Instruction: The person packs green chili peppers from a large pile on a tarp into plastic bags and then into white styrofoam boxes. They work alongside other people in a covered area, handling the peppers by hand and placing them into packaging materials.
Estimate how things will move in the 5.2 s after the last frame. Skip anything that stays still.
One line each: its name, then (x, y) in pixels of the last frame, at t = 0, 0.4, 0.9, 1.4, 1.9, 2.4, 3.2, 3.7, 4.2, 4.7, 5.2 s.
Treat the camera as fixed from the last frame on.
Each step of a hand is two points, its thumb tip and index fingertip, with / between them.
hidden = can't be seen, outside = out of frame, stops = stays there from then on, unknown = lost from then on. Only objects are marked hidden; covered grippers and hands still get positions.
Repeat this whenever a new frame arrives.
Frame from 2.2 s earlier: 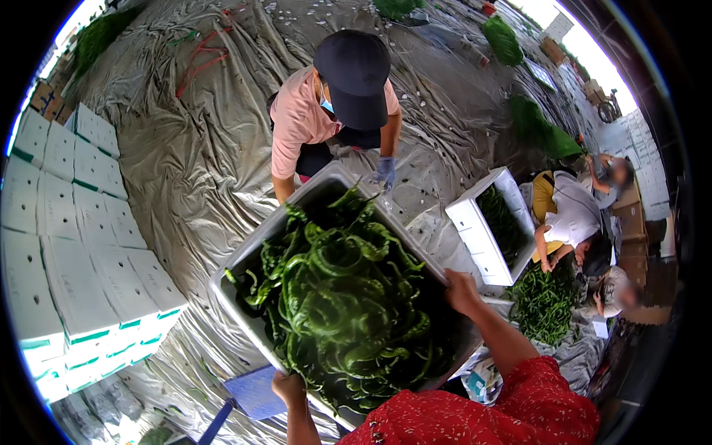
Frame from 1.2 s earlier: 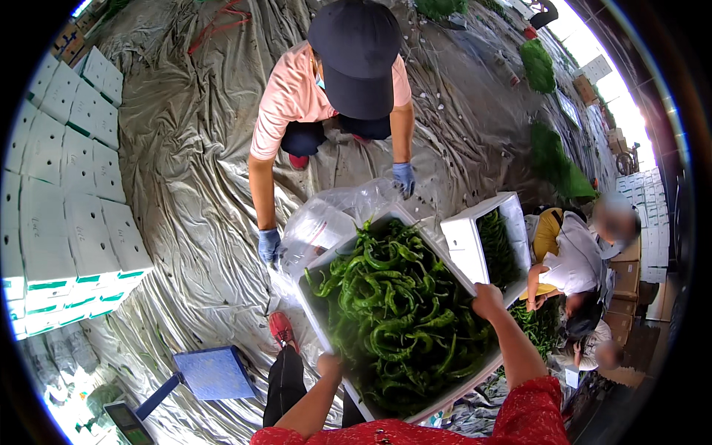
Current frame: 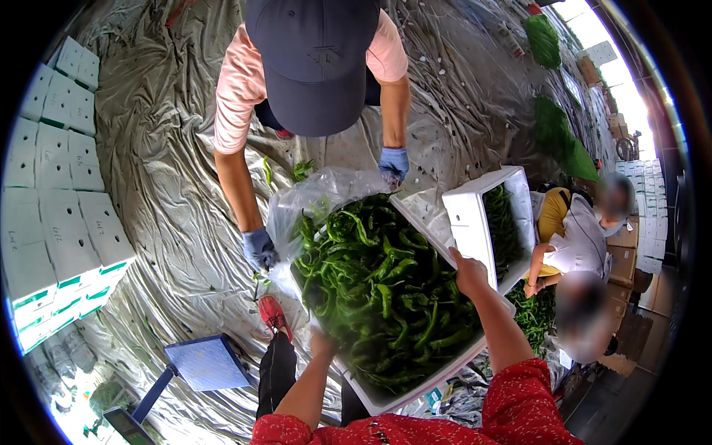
white styrofoam box: (398, 303) (398, 307) (408, 310) (414, 319) (418, 317) (421, 317) (436, 331) (436, 328) (437, 326) (438, 333) (435, 337)
batch of green chili peppers: (384, 295) (384, 297) (393, 292) (393, 295) (388, 293) (385, 297) (393, 307) (384, 304) (385, 303) (372, 292) (363, 292)
left hand: (333, 335)/(316, 328) (335, 331)/(325, 330) (341, 330)/(335, 325) (344, 338)/(340, 332) (345, 341)/(338, 341) (340, 347)/(335, 349) (350, 368)/(346, 365) (346, 361)/(337, 366) (341, 366)/(334, 366) (347, 362)/(345, 357) (339, 368)/(328, 368)
right hand: (464, 273)/(455, 248) (460, 266)/(451, 245) (453, 261)/(445, 244) (462, 263)/(453, 245) (466, 269)/(459, 253) (477, 272)/(470, 258) (496, 278)/(490, 267) (496, 270)/(485, 254) (499, 268)/(489, 258) stops

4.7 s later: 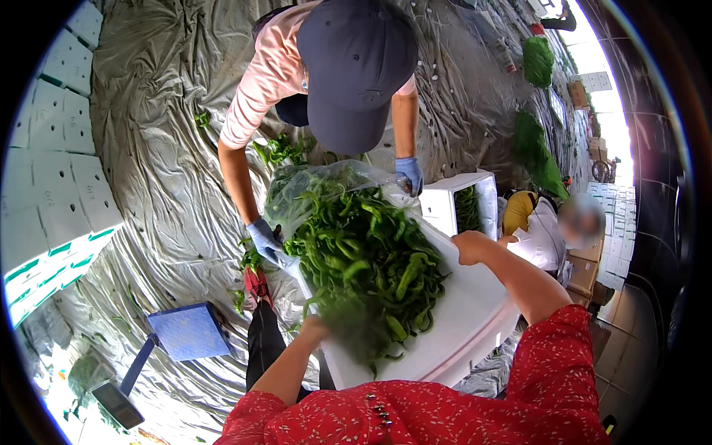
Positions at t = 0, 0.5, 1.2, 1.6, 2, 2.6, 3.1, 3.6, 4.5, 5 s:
white styrofoam box: (414, 303) (412, 304) (391, 288) (401, 299) (409, 318) (406, 314) (396, 308) (395, 310) (387, 320) (374, 313)
large clear plastic bag: (323, 189) (323, 189) (323, 189) (323, 189) (323, 189) (323, 189) (323, 189) (299, 203) (309, 209) (298, 208)
batch of green chili peppers: (362, 265) (355, 264) (359, 268) (371, 267) (370, 288) (366, 284) (353, 279) (352, 280) (350, 287) (333, 287)
left hand: (334, 326)/(331, 322) (328, 330)/(317, 331) (327, 325)/(316, 331) (326, 322)/(305, 299) (330, 340)/(308, 313) (322, 334)/(301, 305) (314, 336)/(292, 310) (280, 277)/(278, 272) (299, 311)/(291, 292) (272, 299)/(268, 284)
right hand: (468, 257)/(463, 249) (467, 258)/(460, 248) (457, 269)/(452, 244) (468, 274)/(456, 249) (478, 275)/(458, 250) (483, 274)/(466, 243) (471, 280)/(454, 251) (476, 305)/(466, 272) (475, 311)/(460, 276) (459, 293)/(440, 256)

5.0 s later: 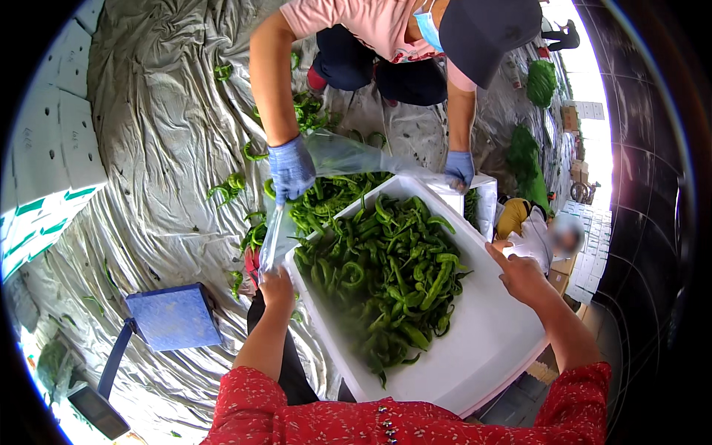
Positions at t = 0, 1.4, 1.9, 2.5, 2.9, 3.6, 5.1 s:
white styrofoam box: (421, 300) (442, 304) (469, 300) (477, 295) (463, 324) (462, 347) (96, 130)
large clear plastic bag: (328, 184) (323, 202) (328, 215) (331, 213) (341, 211) (327, 184) (347, 200)
batch of green chili peppers: (376, 273) (382, 251) (373, 237) (355, 219) (352, 213) (317, 177) (333, 208)
left hand: (286, 284)/(280, 266) (351, 337)/(346, 336) (383, 351)/(374, 342) (380, 352)/(379, 340) (352, 345)/(343, 335) (285, 297)/(276, 301) (45, 272)/(33, 267)
right hand: (503, 281)/(492, 247) (487, 232)/(463, 211) (509, 213)/(481, 201) (532, 211)/(500, 195) (542, 259)/(514, 234) (560, 360)/(560, 330) (333, 371)/(339, 339)

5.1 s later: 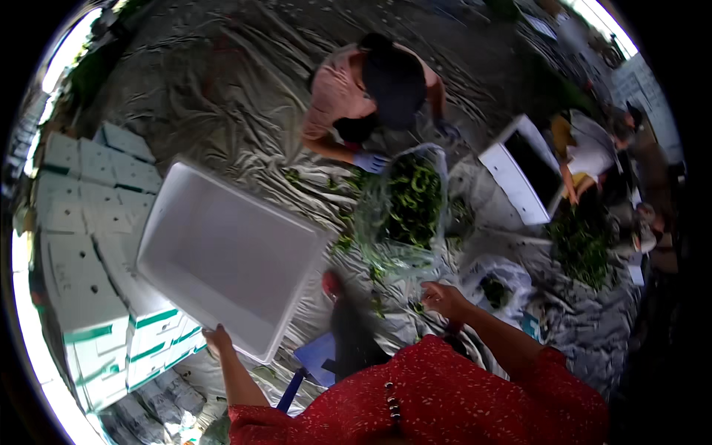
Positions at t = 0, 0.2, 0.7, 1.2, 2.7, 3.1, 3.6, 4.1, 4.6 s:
white styrofoam box: (228, 256) (269, 249) stops
pair of long green chili peppers: hidden hidden hidden (425, 274) (425, 274) (425, 274) (425, 274) (431, 271) (446, 281)
handful of green chili peppers: hidden (377, 317) (377, 317) (368, 318) (400, 251) hidden hidden hidden hidden
handful of green chili peppers: hidden (416, 351) (416, 351) (416, 351) (416, 351) (416, 351) (430, 302) (449, 244) (457, 231)
left hand: (220, 333)/(208, 335) (303, 365)/(299, 350) (365, 397)/(371, 395) (364, 323)/(357, 319) (393, 252)/(387, 237) (417, 319)/(417, 313) (382, 296)/(378, 281) (414, 283)/(416, 272) (435, 294)/(433, 289)
right hand: (424, 317)/(424, 296) (444, 401)/(442, 386) (444, 418)/(437, 415) (418, 321)/(433, 311) (440, 280)/(448, 270) (411, 353)/(404, 365) (416, 307)/(427, 306) (445, 253)/(448, 246) (452, 240)/(458, 231)

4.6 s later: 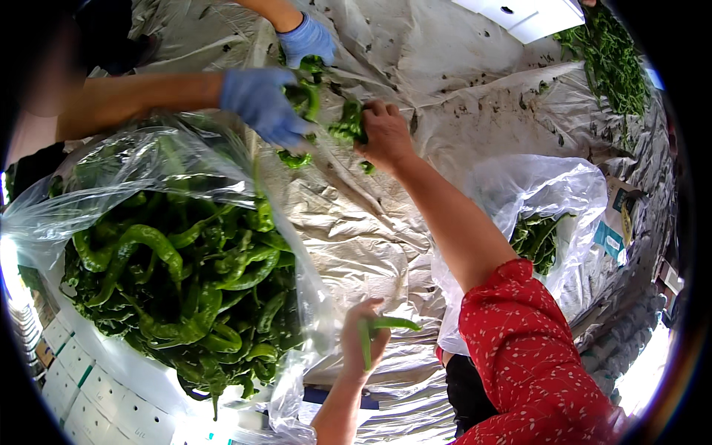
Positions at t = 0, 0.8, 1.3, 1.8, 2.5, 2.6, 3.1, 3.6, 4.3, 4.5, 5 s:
large clear plastic bag: (172, 267) (172, 267) (210, 271) (155, 304) (145, 314) (130, 335) (109, 358) (124, 237) (109, 252) (108, 247) (75, 191)
batch of green chili peppers: (178, 284) (178, 284) (209, 258) (143, 302) (141, 322) (122, 339) (101, 351) (121, 254) (106, 267) (108, 261) (73, 185)
handful of curled green chili peppers: hidden hidden (202, 319) (202, 319) (239, 322) (237, 339) (63, 406) hidden hidden hidden hidden
small bunch of green chili peppers: hidden hidden hidden hidden hidden hidden hidden (253, 308) (295, 309) (230, 342) (171, 380)
left hand: (386, 323)/(375, 317) (208, 417)/(155, 383) outside/(284, 436) (224, 329)/(212, 311) (256, 320)/(240, 314) (248, 334)/(237, 334) (79, 412)/(55, 384) (273, 313)/(245, 313) (304, 321)/(302, 316) (238, 348)/(234, 344) (173, 382)/(171, 375)
right hand: (363, 142)/(364, 112) (251, 408)/(239, 349) (358, 423)/(352, 409) outside unknown

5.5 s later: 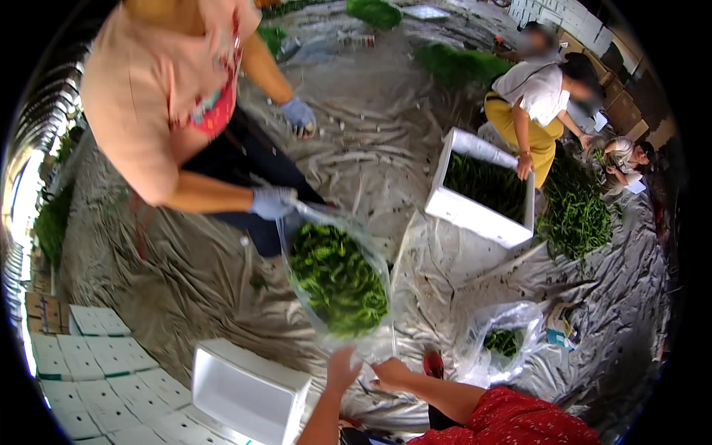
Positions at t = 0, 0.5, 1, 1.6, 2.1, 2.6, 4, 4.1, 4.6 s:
large clear plastic bag: (337, 278) (323, 248) (289, 148) (276, 54) (259, 31) (257, 14) (252, 1) (251, 1) (256, 8)
batch of green chili peppers: (337, 278) (323, 248) (290, 150) (274, 54) (256, 31) (252, 15) (252, 1) (251, 1) (256, 8)
left hand: (360, 364)/(353, 348) (292, 333)/(278, 316) (304, 197)/(308, 199) (293, 60)/(289, 70) (259, 35)/(259, 38) (241, 15)/(241, 16) outside outside outside/(272, 0)
right hand: (371, 385)/(377, 371) (347, 334)/(355, 327) (291, 190)/(296, 195) (319, 43)/(321, 44) (376, 31)/(378, 33) (358, 14)/(358, 15) outside outside outside/(301, 1)

